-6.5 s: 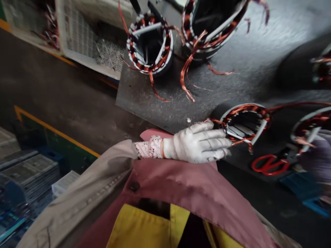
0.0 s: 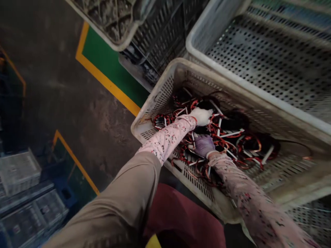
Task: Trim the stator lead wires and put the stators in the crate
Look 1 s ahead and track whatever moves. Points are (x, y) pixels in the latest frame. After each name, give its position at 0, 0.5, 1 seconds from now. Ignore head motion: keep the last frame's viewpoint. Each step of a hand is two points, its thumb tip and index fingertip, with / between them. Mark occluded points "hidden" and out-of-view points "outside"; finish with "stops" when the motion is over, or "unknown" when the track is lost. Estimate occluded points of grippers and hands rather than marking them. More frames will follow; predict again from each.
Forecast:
copper-wound stator: (202, 138) (196, 155) hidden
left hand: (212, 119)/(210, 112) (187, 150)/(188, 146) outside
right hand: (190, 145)/(194, 135) (203, 200)/(200, 189) outside

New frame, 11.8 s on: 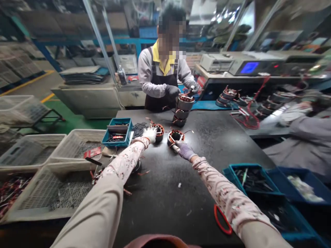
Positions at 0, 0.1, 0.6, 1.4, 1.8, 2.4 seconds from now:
copper-wound stator: (157, 133) (157, 134) (159, 136) (161, 173) (162, 172) (169, 184)
copper-wound stator: (176, 140) (177, 139) (177, 140) (184, 184) stops
left hand: (153, 140)/(156, 129) (153, 140)/(156, 129) (161, 144)/(161, 139) (160, 186)/(161, 175) (156, 183)/(156, 176) (175, 194)/(173, 183)
right hand: (172, 147)/(172, 143) (171, 146)/(172, 142) (168, 150)/(171, 146) (244, 171)/(243, 170) (232, 164)/(235, 169) (245, 174)/(239, 174)

